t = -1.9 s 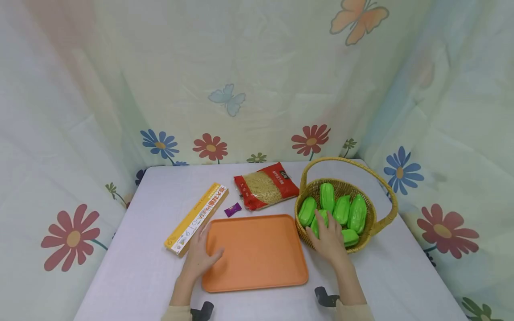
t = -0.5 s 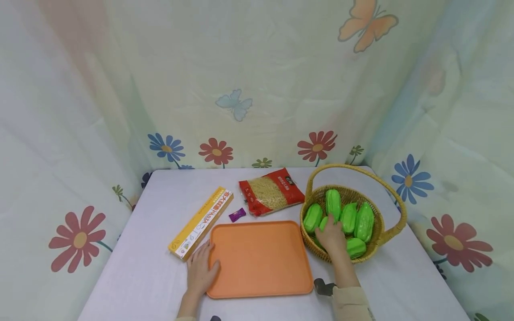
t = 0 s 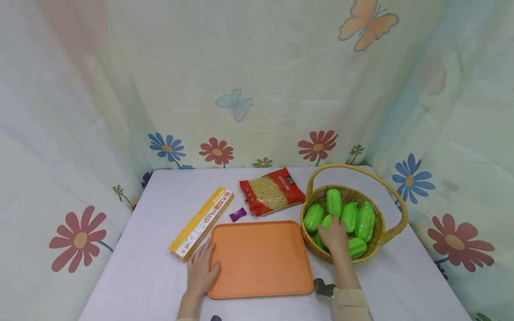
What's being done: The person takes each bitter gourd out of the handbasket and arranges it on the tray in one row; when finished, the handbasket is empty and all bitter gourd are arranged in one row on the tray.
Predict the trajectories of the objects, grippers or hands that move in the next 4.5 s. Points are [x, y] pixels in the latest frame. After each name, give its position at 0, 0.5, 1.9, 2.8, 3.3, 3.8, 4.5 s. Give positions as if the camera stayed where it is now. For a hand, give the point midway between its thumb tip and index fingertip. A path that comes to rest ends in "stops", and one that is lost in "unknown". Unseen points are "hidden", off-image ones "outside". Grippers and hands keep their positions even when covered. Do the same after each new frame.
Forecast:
green bitter gourd: [324, 229] [326, 230] [316, 220] [282, 227] [260, 240] [241, 254] [222, 260]
right hand: [338, 220] [343, 217] [335, 206] [297, 213] [273, 226] [253, 238] [233, 242]

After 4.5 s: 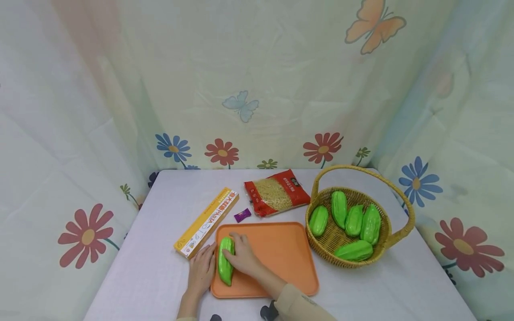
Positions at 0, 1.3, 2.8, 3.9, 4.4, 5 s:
right hand: [237, 242] [239, 245] [263, 227] [329, 205] [347, 202] [357, 190]

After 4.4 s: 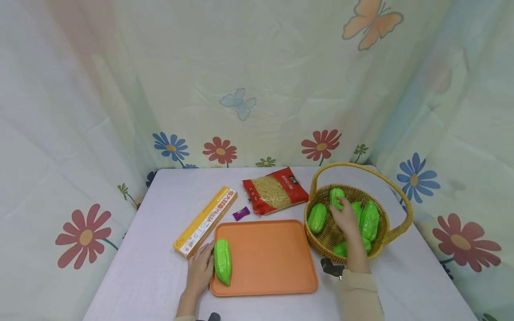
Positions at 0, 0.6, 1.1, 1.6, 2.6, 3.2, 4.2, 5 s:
green bitter gourd: [337, 202] [337, 202] [337, 206] [331, 211] [333, 206] [328, 202] [303, 214] [268, 237]
right hand: [346, 199] [356, 187] [353, 191] [339, 195] [346, 191] [342, 185] [316, 198] [279, 223]

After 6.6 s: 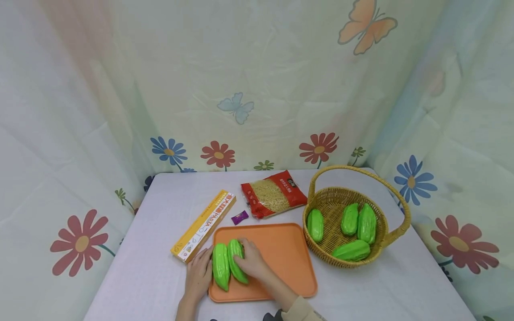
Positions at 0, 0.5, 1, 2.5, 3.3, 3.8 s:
right hand: [248, 247] [250, 248] [251, 248] [252, 247] [273, 228] [302, 210]

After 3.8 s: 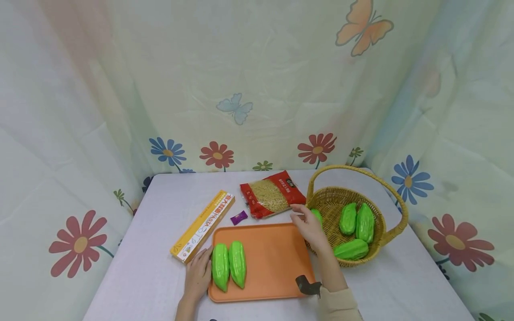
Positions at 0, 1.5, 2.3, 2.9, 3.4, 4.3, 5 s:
green bitter gourd: [316, 219] [316, 219] [314, 225] [315, 226] [314, 219] [307, 220] [283, 234]
right hand: [301, 210] [336, 199] [327, 210] [324, 211] [327, 203] [321, 203] [295, 216]

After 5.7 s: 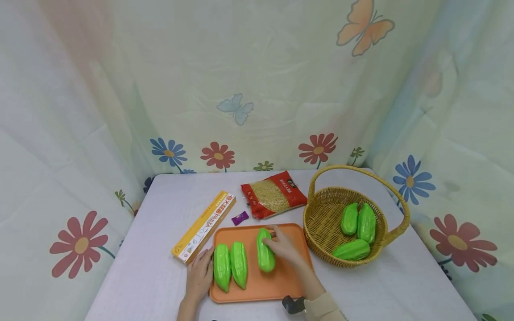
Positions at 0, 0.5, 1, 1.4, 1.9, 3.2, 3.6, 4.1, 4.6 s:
green bitter gourd: [265, 251] [257, 258] [256, 261] stops
right hand: [275, 233] [266, 242] [265, 245] [266, 246] [270, 243] [328, 202] [342, 196] [358, 195] [361, 201]

